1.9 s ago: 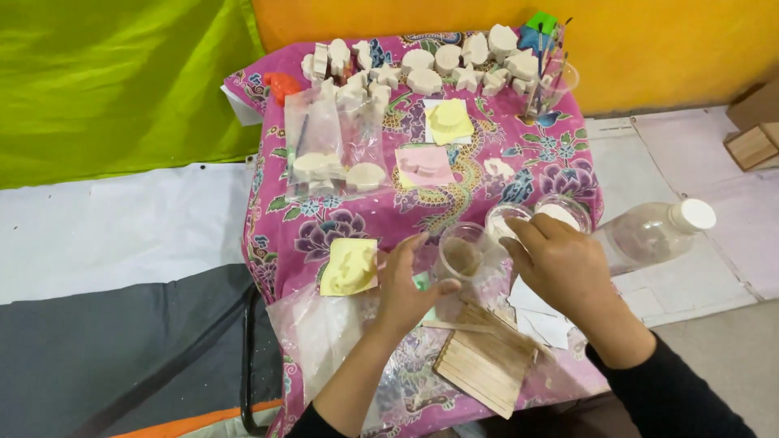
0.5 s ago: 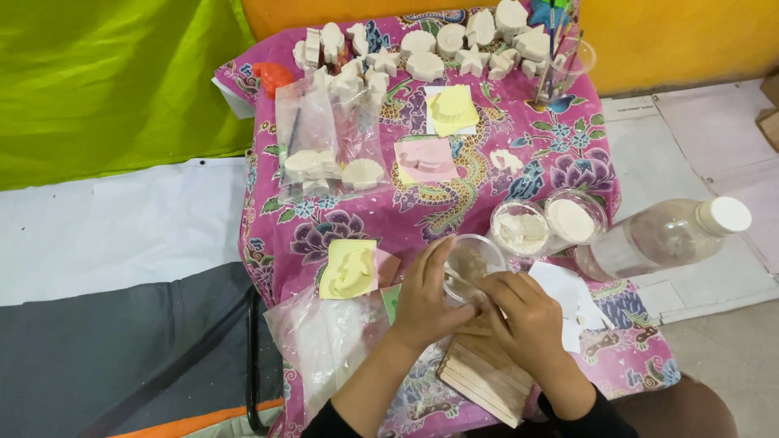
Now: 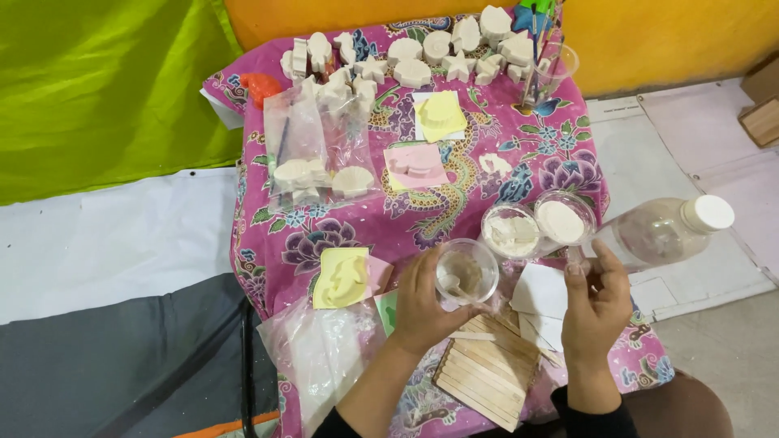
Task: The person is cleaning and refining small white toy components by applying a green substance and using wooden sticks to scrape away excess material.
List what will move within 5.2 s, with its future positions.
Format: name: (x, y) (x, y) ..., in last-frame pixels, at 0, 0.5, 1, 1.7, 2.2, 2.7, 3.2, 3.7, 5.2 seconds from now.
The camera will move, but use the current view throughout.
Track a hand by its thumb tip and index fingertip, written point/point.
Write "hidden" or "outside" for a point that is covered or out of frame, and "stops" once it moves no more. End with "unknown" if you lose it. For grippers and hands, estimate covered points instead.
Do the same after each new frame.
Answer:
clear plastic mixing cup: (465, 273) (465, 272) (462, 273) (456, 265) (453, 244) (451, 235) stops
green plastic mold: (386, 311) (386, 311) (386, 311) (386, 311) (386, 311) (404, 313) (332, 267) (341, 272) (343, 248)
white spiral shell cast: (437, 46) (437, 46) (437, 46) (437, 46) (437, 46) (437, 46) (437, 46) (437, 46) (431, 28)
wooden craft stick: (472, 336) (472, 336) (472, 336) (472, 336) (472, 336) (472, 336) (449, 348) (458, 344) hidden
left hand: (491, 310)/(444, 245) (489, 304)/(444, 248) (489, 311)/(439, 247) (472, 320)/(416, 231) (351, 337)/(325, 313) (401, 334)/(392, 314) (323, 276)/(323, 283) (334, 306)/(340, 293) unknown
right hand: (572, 268)/(594, 244) (512, 235)/(512, 230) (532, 264)/(567, 232) (471, 298)/(472, 282) (462, 268)/(467, 263) (480, 307)/(491, 280) (485, 326)/(500, 298) (506, 342)/(505, 327) (441, 29)/(437, 21)

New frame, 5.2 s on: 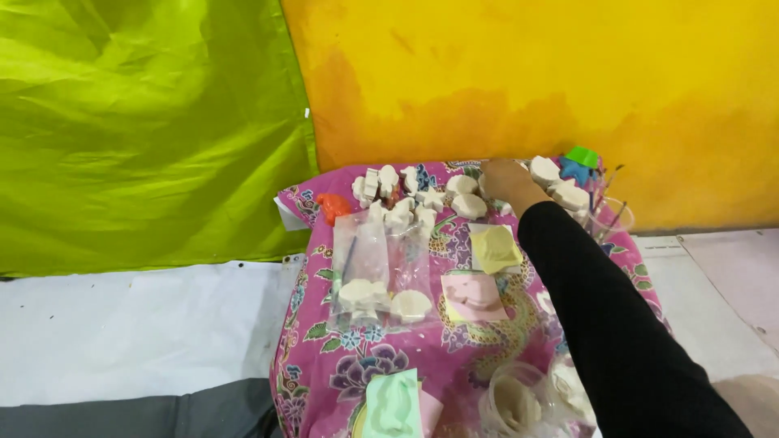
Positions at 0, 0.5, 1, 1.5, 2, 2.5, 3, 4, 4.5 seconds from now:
white spiral shell cast: (486, 185) (479, 173) (486, 202) outside outside outside outside outside outside
right hand: (490, 181)/(486, 174) (489, 184)/(475, 163) (493, 215)/(479, 183) outside outside outside outside outside outside

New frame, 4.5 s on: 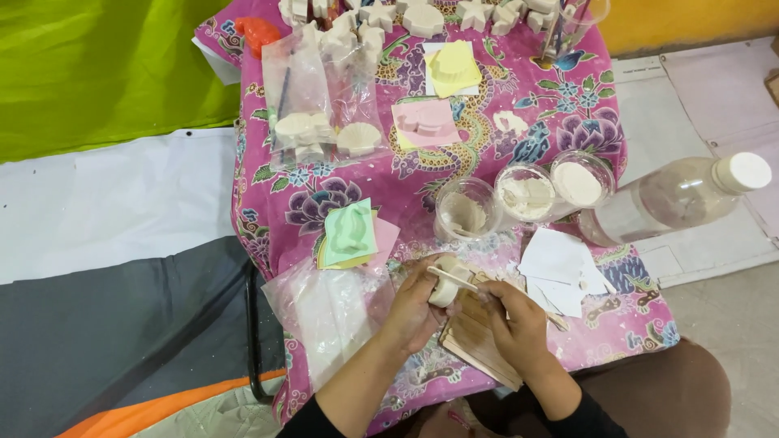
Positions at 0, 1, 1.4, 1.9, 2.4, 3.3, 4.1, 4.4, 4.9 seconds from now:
wooden craft stick: (458, 280) (465, 274) (455, 288) (454, 288) (443, 304) (459, 296) (447, 299) (450, 294) (442, 296)
left hand: (433, 268)/(447, 257) (433, 268)/(448, 262) (437, 285)/(449, 261) (427, 266)/(443, 257) (427, 266)/(439, 263) (441, 278)/(445, 268) (434, 273)/(430, 270) (435, 280)/(435, 271) (432, 273)/(435, 267)
right hand: (486, 298)/(484, 284) (491, 298)/(489, 283) (478, 310)/(470, 298) (477, 309)/(473, 296) (474, 320)/(469, 306) (484, 310)/(483, 297) (480, 312)/(474, 299) (478, 306)/(473, 294) (470, 306)/(467, 296)

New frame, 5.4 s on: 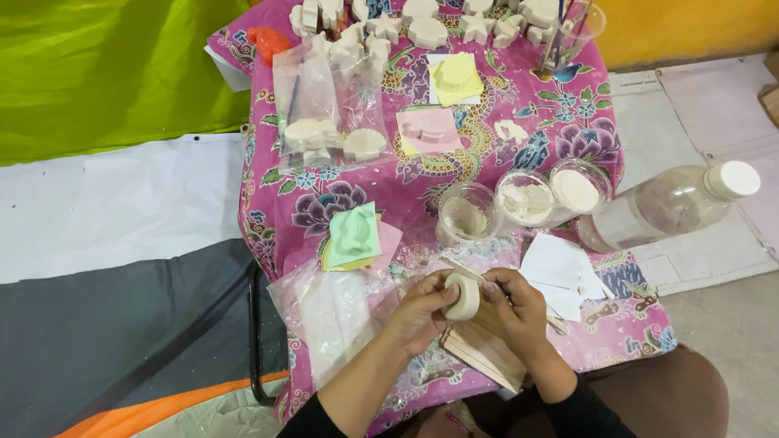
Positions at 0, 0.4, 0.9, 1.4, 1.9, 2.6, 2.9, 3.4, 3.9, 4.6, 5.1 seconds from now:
white spiral shell cast: (461, 297) (450, 284) (448, 281) (445, 288) (446, 292) (444, 290) (438, 281) (436, 277) (437, 274) (446, 287) (450, 290)
wooden craft stick: (466, 271) (450, 308) (448, 303) (468, 273) (460, 282) (455, 268) (439, 306) (437, 302) (449, 296) (459, 286) (448, 265)
left hand: (454, 285)/(458, 276) (440, 276)/(449, 269) (436, 271)/(445, 270) (438, 273)/(442, 272) (440, 278)/(449, 275) (437, 277)/(444, 277) (429, 273)/(437, 271) (428, 268)/(439, 267) (428, 266)/(440, 265) (440, 287)/(441, 263) (442, 279)/(452, 262)
right hand: (491, 284)/(483, 283) (479, 315)/(473, 304) (475, 309)/(470, 300) (482, 285)/(475, 281) (473, 303)/(466, 290) (476, 288)/(469, 281) (464, 314)/(457, 304) (467, 311)/(460, 298) (473, 302)/(467, 291) (480, 298)/(474, 289) (478, 281)/(473, 270)

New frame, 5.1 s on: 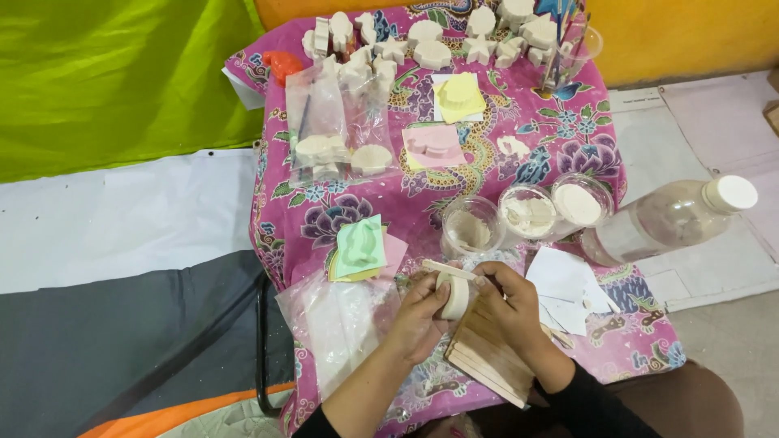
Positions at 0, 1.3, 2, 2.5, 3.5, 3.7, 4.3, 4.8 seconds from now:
white spiral shell cast: (454, 296) (446, 287) (440, 279) (439, 279) (434, 277) (436, 279) (447, 290) (446, 291)
wooden craft stick: (452, 270) (457, 299) (449, 298) (443, 303) (448, 299) (448, 300) (460, 287) (455, 292)
left hand: (446, 284)/(456, 267) (438, 284)/(443, 271) (427, 270)/(437, 269) (421, 267)/(436, 268) (423, 270)/(433, 259) (424, 272)/(433, 265) (440, 287)/(443, 268) (442, 282)/(446, 266)
right hand: (482, 286)/(476, 275) (477, 312)/(470, 303) (469, 307)/(463, 298) (466, 306)/(457, 301) (471, 310)/(463, 300) (472, 308)/(467, 298) (485, 306)/(478, 293) (475, 306)/(471, 295)

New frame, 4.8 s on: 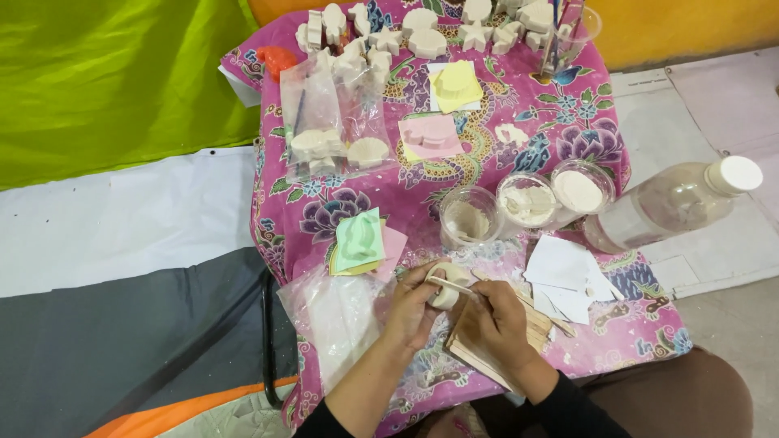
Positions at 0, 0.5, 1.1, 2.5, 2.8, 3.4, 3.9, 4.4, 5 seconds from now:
white spiral shell cast: (446, 285) (446, 283) (439, 274) (425, 286) (421, 285) (424, 285) (428, 287) stops
wooden craft stick: (454, 286) (457, 286) (442, 298) (451, 284) (450, 283) (449, 282) (431, 302) (449, 278) (446, 289)
left hand: (441, 276)/(446, 260) (436, 281)/(441, 261) (426, 267)/(431, 258) (381, 259)/(429, 257) (381, 259)/(425, 256) (382, 261)/(426, 254) (383, 261)/(426, 259) (389, 265)/(431, 267) (387, 266)/(431, 267)
right hand: (475, 300)/(470, 289) (474, 299)/(468, 291) (466, 304)/(462, 296) (464, 308)/(458, 298) (466, 309)/(460, 297) (463, 307)/(457, 297) (453, 316)/(447, 306) (464, 307)/(459, 296) (461, 312)/(457, 299)

